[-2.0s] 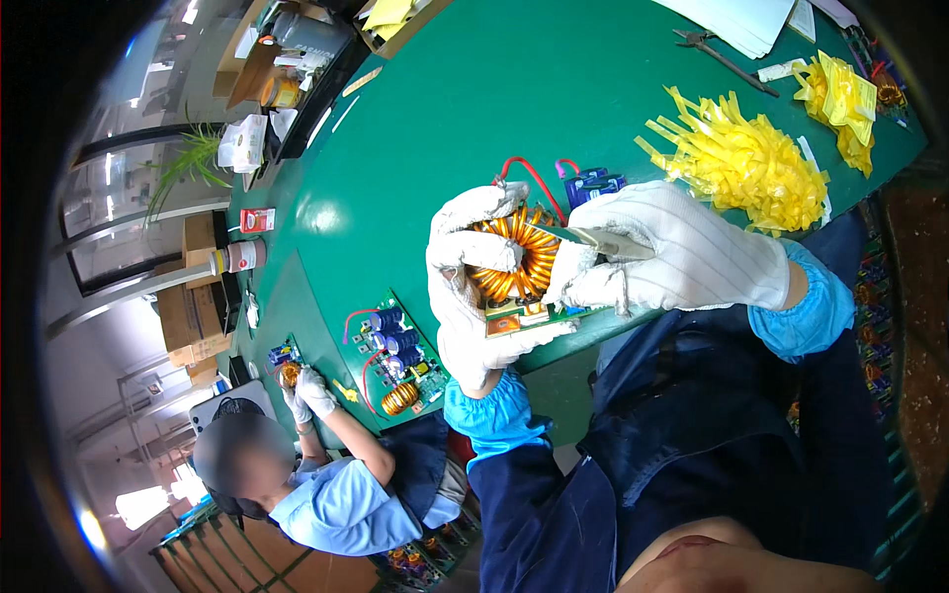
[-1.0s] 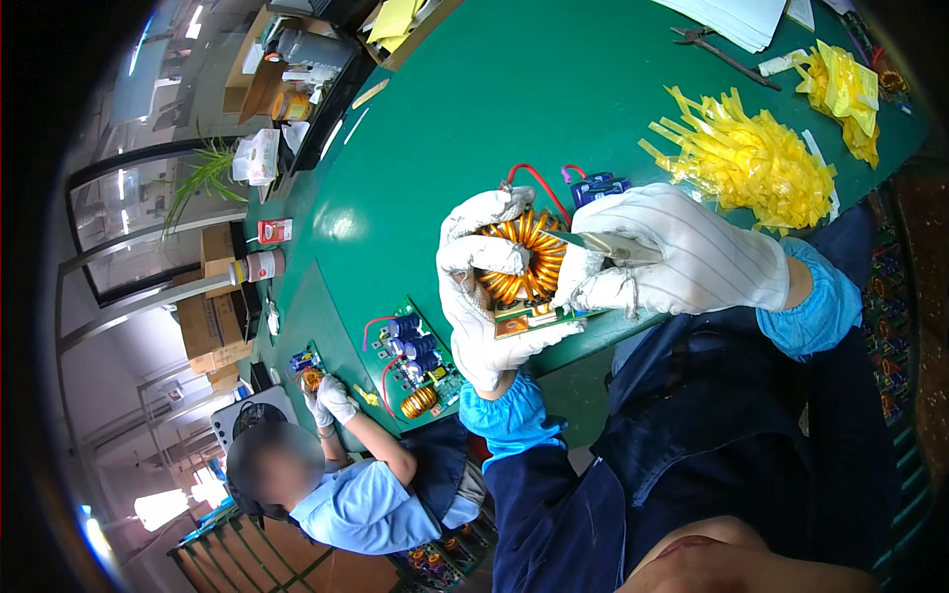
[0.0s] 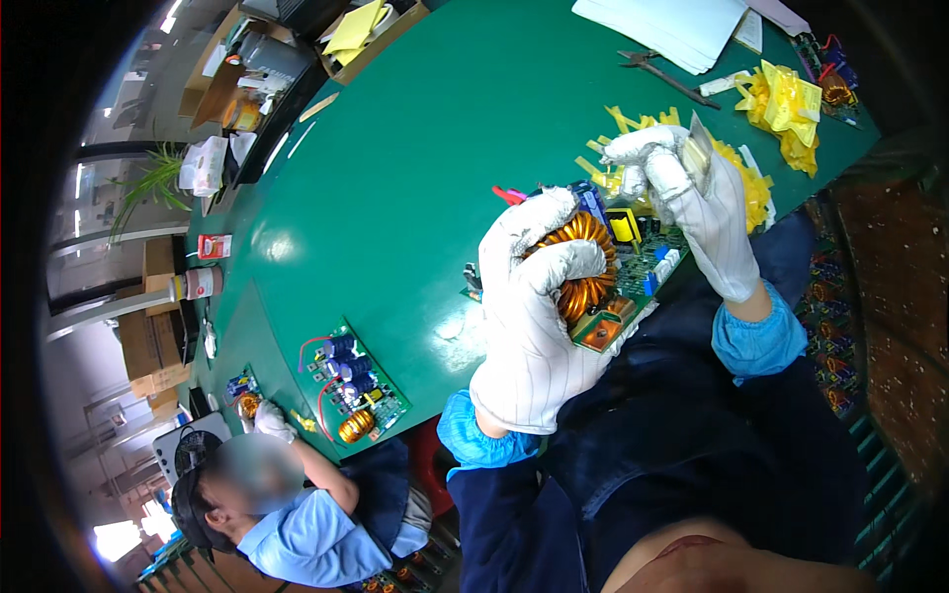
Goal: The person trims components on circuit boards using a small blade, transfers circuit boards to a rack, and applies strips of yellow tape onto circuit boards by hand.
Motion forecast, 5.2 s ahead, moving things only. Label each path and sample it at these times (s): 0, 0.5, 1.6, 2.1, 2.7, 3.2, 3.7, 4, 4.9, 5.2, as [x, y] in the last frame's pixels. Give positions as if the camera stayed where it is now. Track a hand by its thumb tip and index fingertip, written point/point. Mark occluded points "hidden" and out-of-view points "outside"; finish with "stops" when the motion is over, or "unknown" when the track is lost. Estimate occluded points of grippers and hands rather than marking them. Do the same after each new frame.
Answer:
small metal blade: [697, 145] [693, 131] [504, 181] [518, 181] [525, 179] [629, 294] [652, 232] [661, 203] hidden hidden
green circuit board with copper coil: [601, 267] [602, 248] [486, 290] [492, 297] [499, 295] [561, 325] [556, 291] [553, 285] [555, 289] [492, 212]
left hand: [601, 261]/[553, 192] [637, 279]/[570, 205] [515, 335]/[420, 286] [530, 348]/[428, 291] [536, 350]/[433, 293] [572, 379]/[541, 364] [610, 382]/[598, 363] [614, 369]/[586, 337] [594, 354]/[586, 308] [509, 264]/[511, 244]
right hand: [638, 168]/[626, 154] [659, 139]/[619, 148] [528, 239]/[519, 215] [524, 234]/[506, 204] [541, 231]/[517, 202] [604, 303]/[592, 272] [625, 254]/[608, 228] [636, 221]/[614, 216] [642, 244]/[623, 234] [705, 241]/[685, 234]

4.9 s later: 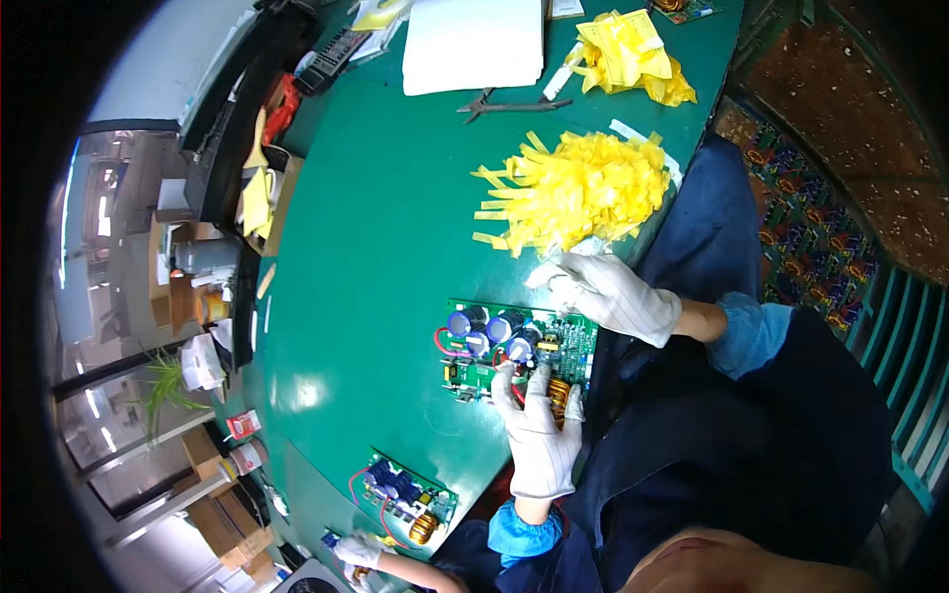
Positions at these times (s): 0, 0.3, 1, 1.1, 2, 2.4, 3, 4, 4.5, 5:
green circuit board with copper coil: [516, 356] [436, 314] [346, 287] [345, 283] hidden hidden hidden [332, 302] [333, 291] [299, 345]
green circuit board with copper coil: hidden hidden hidden hidden hidden [768, 166] [779, 175] [381, 160] stops
green circuit board with copper coil: hidden hidden hidden hidden hidden hidden hidden [683, 1] [344, 96] [267, 243]
left hand: [578, 392]/[546, 362] [471, 351]/[461, 336] [376, 250]/[366, 234] [384, 238]/[376, 221] [784, 153]/[781, 145] [748, 184]/[752, 171] [782, 174]/[772, 164] [394, 179]/[372, 172] [375, 295]/[347, 289] [333, 335]/[309, 336]
right hand: [566, 282]/[546, 282] [619, 248]/[598, 251] [797, 249]/[797, 236] [792, 273]/[796, 262] [747, 239]/[754, 224] [736, 273]/[741, 244] [738, 244]/[747, 228] [745, 83]/[737, 62] [365, 127]/[381, 107] [281, 277]/[291, 245]

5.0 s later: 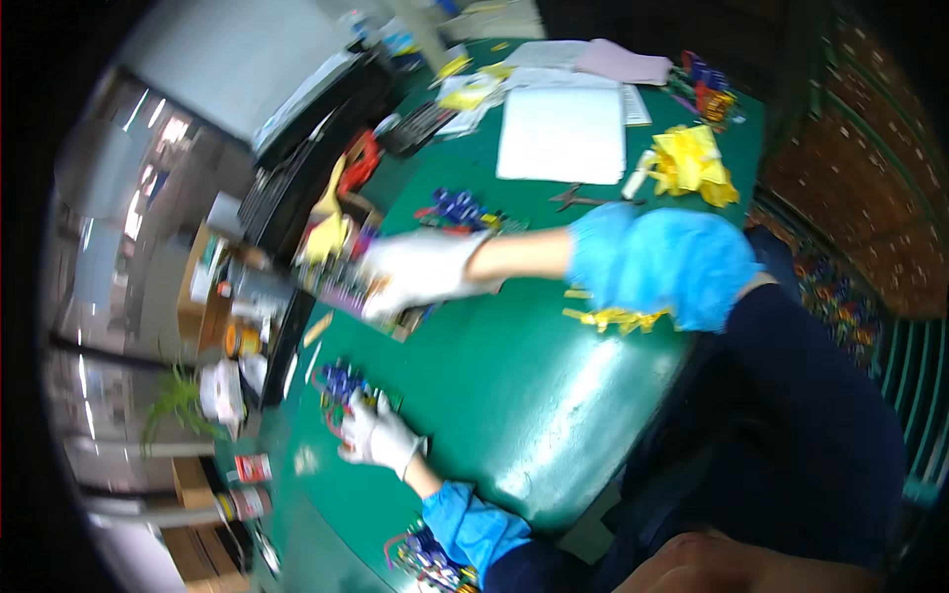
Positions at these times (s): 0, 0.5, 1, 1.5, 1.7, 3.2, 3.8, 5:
green circuit board with copper coil: [350, 400] [335, 413] hidden hidden hidden [356, 423] stops
green circuit board with copper coil: [360, 282] [400, 331] stops
green circuit board with copper coil: hidden hidden hidden hidden hidden [780, 232] [493, 415] [505, 397]
green circuit board with copper coil: hidden hidden hidden hidden hidden [805, 366] [823, 322] [841, 321]
left hand: [386, 398]/[360, 394] [355, 403]/[343, 405] [548, 202]/[551, 184] [812, 253]/[816, 244] [787, 267]/[793, 257] [758, 268]/[751, 219] [512, 440]/[488, 442] [705, 327]/[701, 319]
right hand: [376, 317]/[382, 291] [484, 311]/[467, 273] [868, 359]/[869, 352] [787, 403]/[789, 400] [784, 401]/[789, 394] [794, 385]/[794, 381] [833, 328]/[830, 335] [840, 352]/[841, 340]

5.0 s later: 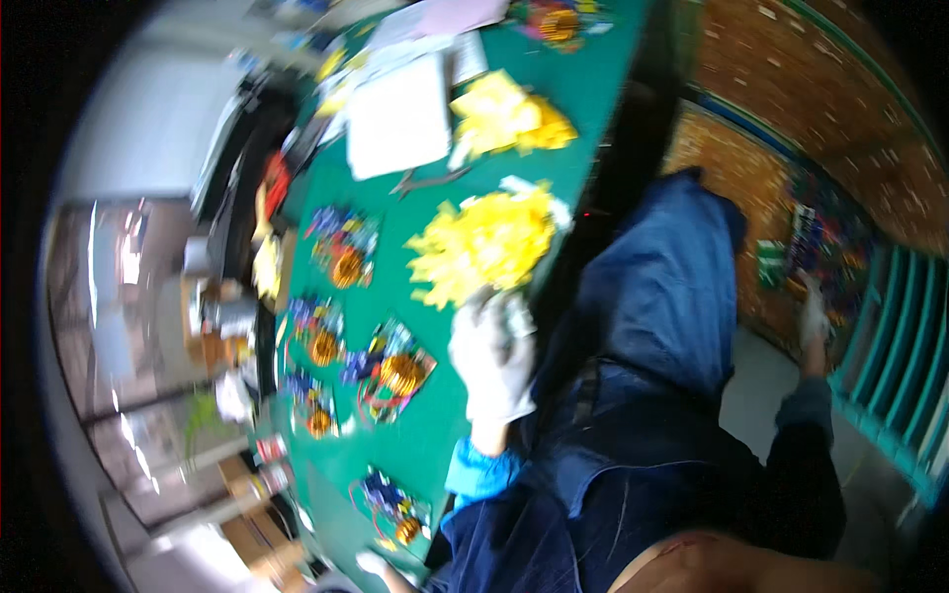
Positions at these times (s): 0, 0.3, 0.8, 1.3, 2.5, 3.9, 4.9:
green circuit board with copper coil: [389, 371] [389, 371] [389, 371] [389, 371] [409, 370] [471, 394] [440, 401]
green circuit board with copper coil: [805, 245] [731, 135] [314, 238] [317, 276] stops
left hand: [515, 306]/[506, 298] [533, 309]/[527, 299] [536, 295]/[528, 292] [519, 295]/[516, 293] [427, 350]/[409, 348] [474, 449]/[467, 424] [434, 394]/[420, 409]
right hand: [802, 283]/[805, 267] [754, 185]/[743, 166] [310, 227]/[316, 213] [529, 132]/[531, 110] [479, 298]/[471, 280] [487, 320]/[474, 286] [477, 366]/[460, 353]

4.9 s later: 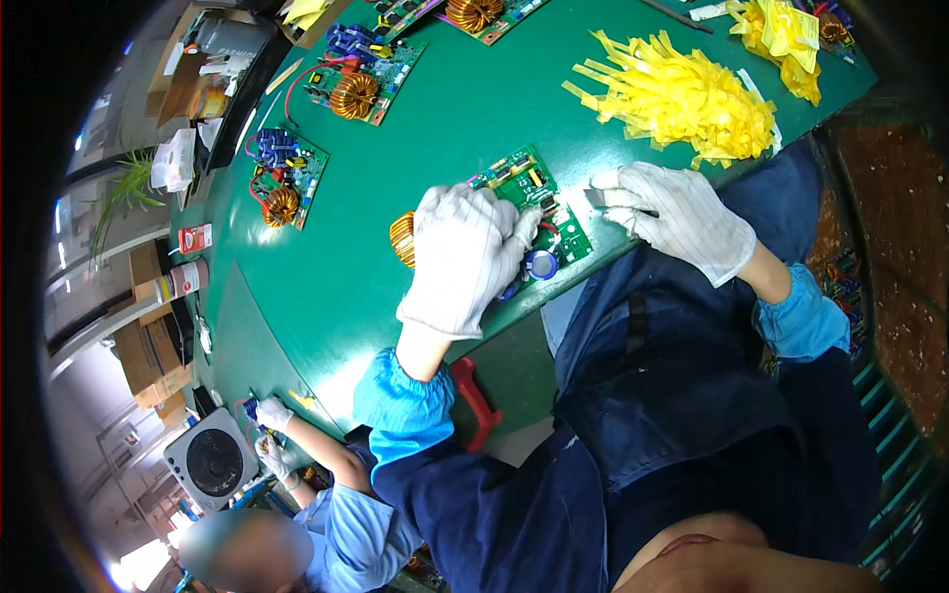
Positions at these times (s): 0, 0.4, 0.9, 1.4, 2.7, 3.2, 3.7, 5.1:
small metal blade: [605, 199] [583, 207] [586, 211] hidden hidden [558, 165] [550, 163] hidden
strip of yellow tape: hidden hidden hidden hidden hidden hidden [520, 169] [501, 178]
left hand: [534, 217]/[498, 228] [550, 205]/[514, 152] [542, 203]/[512, 155] [516, 196]/[509, 180] [512, 206]/[499, 163] [527, 166]/[519, 152] [519, 153]/[516, 151] [513, 152]/[506, 152]
right hand: [620, 213]/[610, 185] [607, 212]/[592, 185] [603, 215]/[576, 188] [601, 213]/[571, 199] [748, 148]/[732, 106] [578, 171]/[577, 155] [565, 169]/[549, 149] [557, 154]/[522, 156]

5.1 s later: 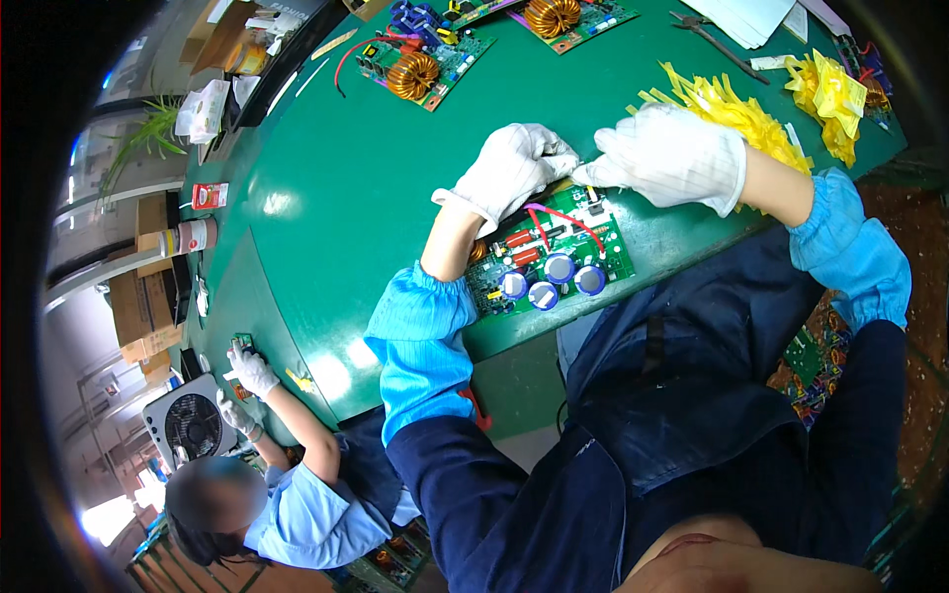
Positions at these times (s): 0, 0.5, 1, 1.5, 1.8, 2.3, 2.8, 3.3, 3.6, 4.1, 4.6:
small metal blade: hidden hidden hidden hidden [618, 217] [597, 223] [613, 198] [627, 173] [608, 189] [656, 224] [651, 235]
green circuit board with copper coil: [543, 246] [543, 246] [541, 237] [504, 183] [522, 188] [533, 196] [532, 199] [536, 201] [540, 212] [574, 272] [568, 281]
strip of yellow tape: [560, 187] [600, 178] hidden hidden hidden hidden hidden hidden hidden hidden hidden
strip of yellow tape: hidden hidden hidden [583, 179] [601, 175] [610, 171] [833, 87] hidden hidden hidden hidden
left hand: [573, 163]/[563, 162] [564, 142]/[564, 143] [481, 207]/[474, 192] [480, 213]/[511, 209] [482, 221]/[529, 206] [500, 244]/[519, 223] [479, 236]/[513, 218] [497, 285]/[504, 260] [324, 363]/[318, 337] [241, 385]/[231, 358] [268, 385]/[255, 347]
right hand: [621, 174]/[587, 169] [702, 190]/[659, 177] [815, 201]/[799, 159] [758, 183]/[745, 134] [648, 234]/[619, 193] [613, 234]/[590, 202] [831, 127]/[823, 94] [646, 187]/[634, 145] [624, 203]/[611, 159] [658, 241]/[655, 197] [659, 258]/[653, 214]

